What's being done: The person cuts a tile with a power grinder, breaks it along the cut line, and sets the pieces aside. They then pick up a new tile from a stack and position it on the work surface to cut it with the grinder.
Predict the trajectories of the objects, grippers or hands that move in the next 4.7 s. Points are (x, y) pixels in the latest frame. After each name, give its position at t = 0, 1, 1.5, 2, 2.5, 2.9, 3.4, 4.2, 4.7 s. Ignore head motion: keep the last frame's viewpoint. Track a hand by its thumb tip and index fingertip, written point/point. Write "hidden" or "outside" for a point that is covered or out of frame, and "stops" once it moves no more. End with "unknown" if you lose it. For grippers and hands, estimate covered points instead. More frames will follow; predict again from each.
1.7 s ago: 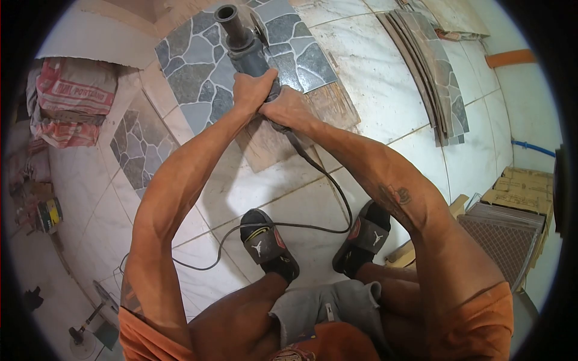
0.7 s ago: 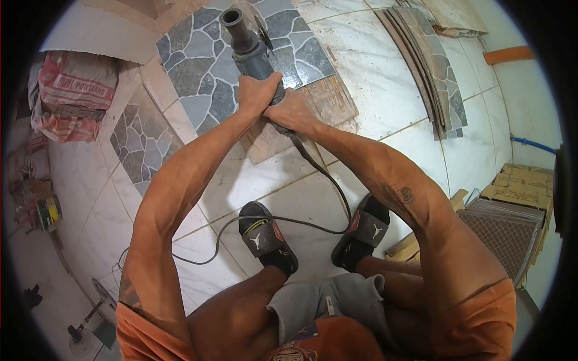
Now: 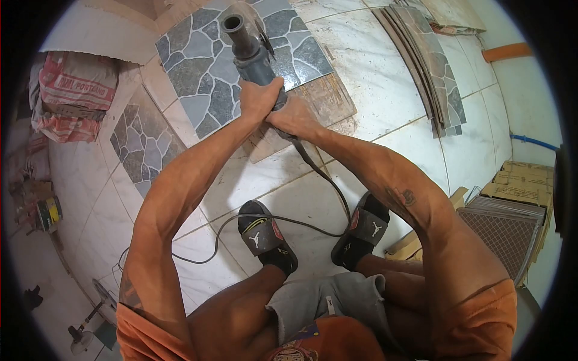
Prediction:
grey corded angle grinder: (259, 74) (264, 83) (267, 87) (269, 91) (228, 64) (214, 53) (261, 119) (268, 104) (272, 95)
left hand: (282, 82)/(264, 87) (286, 91)/(261, 94) (289, 95)/(262, 98) (292, 99)/(265, 103) (255, 67)/(246, 72) (205, 84)/(201, 78) (241, 135)/(227, 110) (244, 115)/(235, 91) (252, 101)/(259, 103)
right hand: (267, 114)/(280, 112) (274, 124)/(287, 111) (280, 132)/(294, 109) (278, 136)/(296, 106) (254, 115)/(276, 94) (258, 119)/(281, 80) (292, 167)/(304, 143) (294, 156)/(302, 136) (287, 144)/(292, 131)

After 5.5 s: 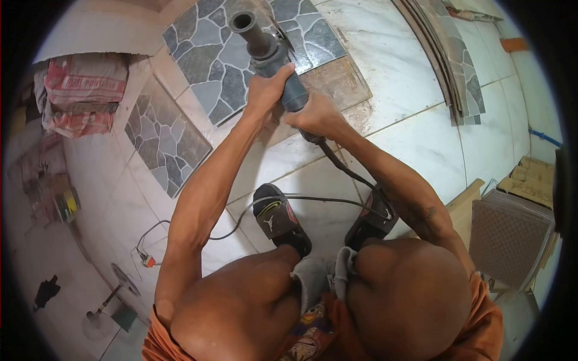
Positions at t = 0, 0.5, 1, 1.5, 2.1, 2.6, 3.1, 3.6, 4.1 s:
grey corded angle grinder: (281, 73) (281, 73) (281, 72) (281, 74) (284, 78) (286, 82) (288, 85) (291, 89) (294, 94)
left hand: (293, 67)/(287, 75) (293, 66)/(287, 75) (293, 66)/(287, 74) (295, 68)/(288, 75) (297, 72)/(291, 80) (299, 76)/(293, 84) (304, 80)/(298, 85) (306, 85)/(301, 89) (308, 91)/(304, 92)
right hand: (290, 116)/(300, 110) (293, 115)/(303, 112) (291, 114)/(300, 109) (292, 116)/(303, 113) (294, 122)/(306, 118) (297, 125)/(307, 120) (299, 129)/(310, 121) (303, 135)/(312, 129) (305, 140)/(316, 133)

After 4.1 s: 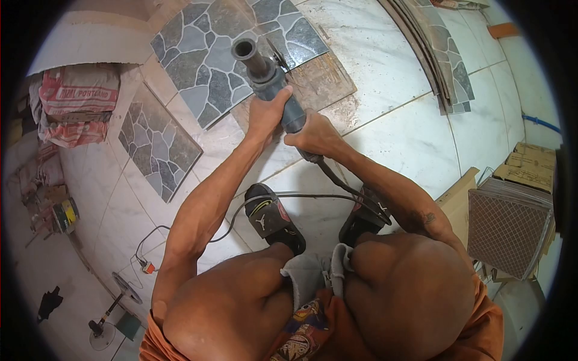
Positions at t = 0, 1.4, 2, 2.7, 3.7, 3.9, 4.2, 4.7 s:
grey corded angle grinder: (277, 93) (282, 101) (263, 100) outside outside stops
left hand: (290, 88)/(287, 90) (295, 97)/(292, 98) (277, 93)/(273, 97) outside outside stops
right hand: (290, 137)/(301, 130) (297, 146)/(307, 134) (280, 149)/(296, 128) (203, 32)/(223, 24) (208, 20)/(224, 14) (207, 22)/(224, 15) stops

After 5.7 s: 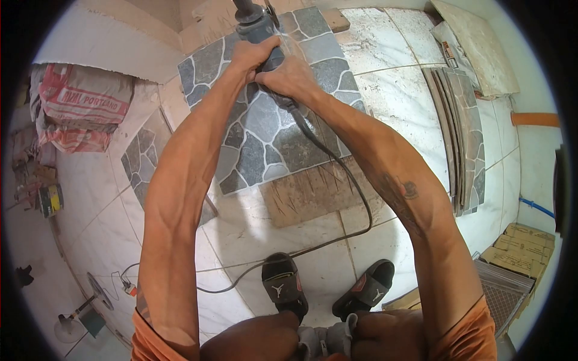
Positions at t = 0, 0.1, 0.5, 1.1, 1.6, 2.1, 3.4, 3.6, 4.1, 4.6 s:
grey corded angle grinder: (261, 38) (261, 38) (262, 40) (265, 48) (268, 52) (271, 60) (281, 81) (283, 85) (287, 90) (290, 99)
left hand: (278, 40)/(270, 49) (279, 40)/(271, 50) (282, 44)/(272, 52) (283, 51)/(276, 57) (286, 55)/(279, 64) (289, 66)/(283, 72) (301, 88)/(292, 95) (302, 90)/(294, 95) (306, 98)/(298, 102) (311, 107)/(304, 110)
right hand: (257, 78)/(280, 73) (258, 79)/(281, 75) (261, 82)/(282, 75) (261, 90)/(284, 84) (261, 94)/(287, 93) (267, 107)/(291, 104) (277, 130)/(301, 125) (280, 134)/(302, 128) (286, 145)/(307, 133) (291, 152)/(312, 134)

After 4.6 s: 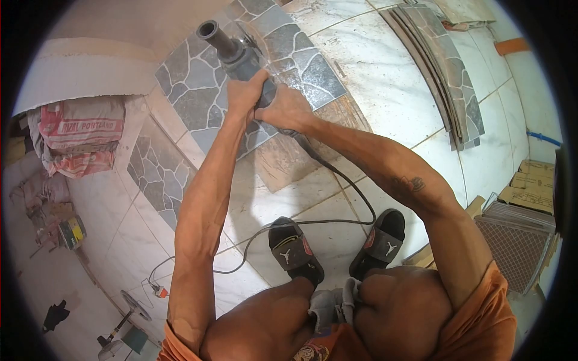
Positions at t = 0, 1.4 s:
grey corded angle grinder: (247, 70) (258, 87)
left hand: (267, 72)/(264, 76) (277, 89)/(276, 96)
right hand: (260, 115)/(280, 96) (270, 134)/(292, 111)

